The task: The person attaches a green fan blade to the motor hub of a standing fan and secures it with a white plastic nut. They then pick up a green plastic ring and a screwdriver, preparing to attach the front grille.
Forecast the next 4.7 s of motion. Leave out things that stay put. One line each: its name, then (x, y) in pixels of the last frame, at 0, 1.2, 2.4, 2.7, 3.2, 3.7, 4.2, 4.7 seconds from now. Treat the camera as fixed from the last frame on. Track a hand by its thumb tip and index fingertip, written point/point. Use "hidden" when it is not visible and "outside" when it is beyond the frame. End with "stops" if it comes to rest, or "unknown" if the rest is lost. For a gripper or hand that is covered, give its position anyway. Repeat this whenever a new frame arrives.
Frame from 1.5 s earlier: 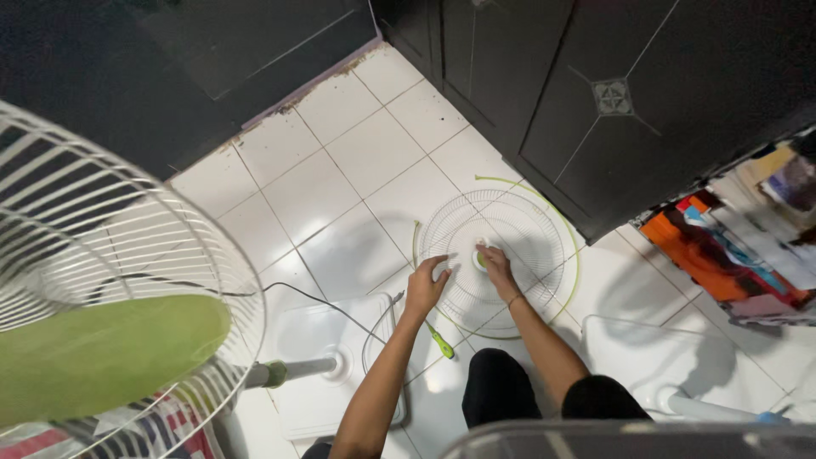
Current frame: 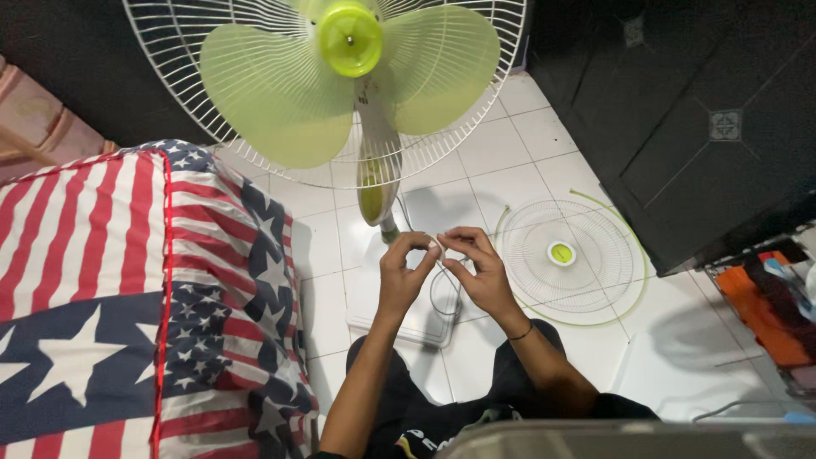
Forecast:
white plastic blade nut: (435, 247) (391, 103) (352, 48) stops
left hand: (436, 250)/(430, 244) (365, 132)/(331, 107) (359, 82)/(316, 40) stops
right hand: (444, 263)/(443, 235) (390, 125)/(404, 88) (350, 71)/(360, 36) (346, 78)/(351, 34) (353, 71)/(351, 36) (344, 65)/(363, 38) (347, 76)/(353, 19) (358, 77)/(343, 32)

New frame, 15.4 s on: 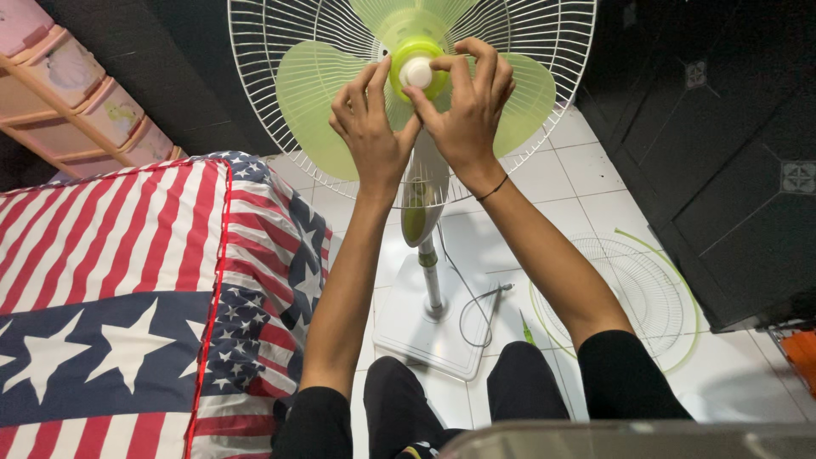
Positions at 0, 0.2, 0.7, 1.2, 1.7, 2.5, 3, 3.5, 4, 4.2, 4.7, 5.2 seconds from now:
right hand: (408, 90)/(436, 68) (413, 89)/(431, 66) (407, 89)/(436, 69) (408, 92)/(433, 64) (418, 94)/(421, 62) (407, 93)/(433, 63) (407, 97)/(428, 59) (420, 94)/(419, 60) (416, 90)/(423, 62) (408, 97)/(430, 61) (417, 94)/(420, 60) (417, 92)/(419, 65)

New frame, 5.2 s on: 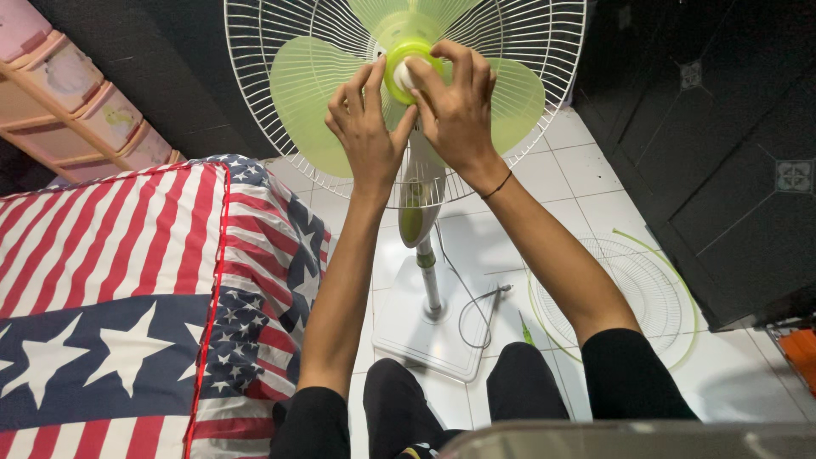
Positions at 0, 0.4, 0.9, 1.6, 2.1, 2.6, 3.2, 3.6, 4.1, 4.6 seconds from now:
right hand: (414, 94)/(415, 66) (407, 91)/(429, 67) (400, 97)/(433, 65) (404, 94)/(431, 64) (416, 94)/(417, 62) (414, 94)/(415, 64) (410, 94)/(420, 66) (402, 92)/(429, 67) (406, 97)/(425, 63) (416, 98)/(412, 68)

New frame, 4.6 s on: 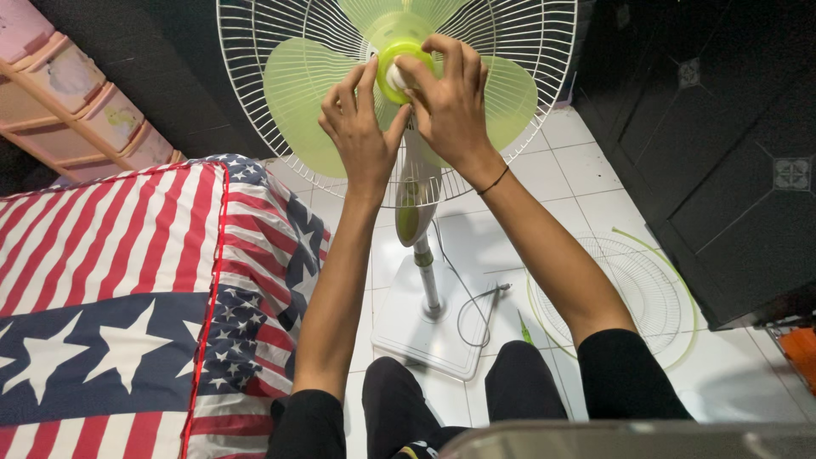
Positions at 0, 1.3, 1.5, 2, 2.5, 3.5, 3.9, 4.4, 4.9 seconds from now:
right hand: (408, 95)/(403, 64) (400, 96)/(405, 56) (395, 89)/(415, 58) (392, 94)/(415, 61) (399, 98)/(405, 59) (405, 90)/(404, 61) (395, 91)/(422, 60) (403, 96)/(407, 59) (405, 90)/(399, 62)

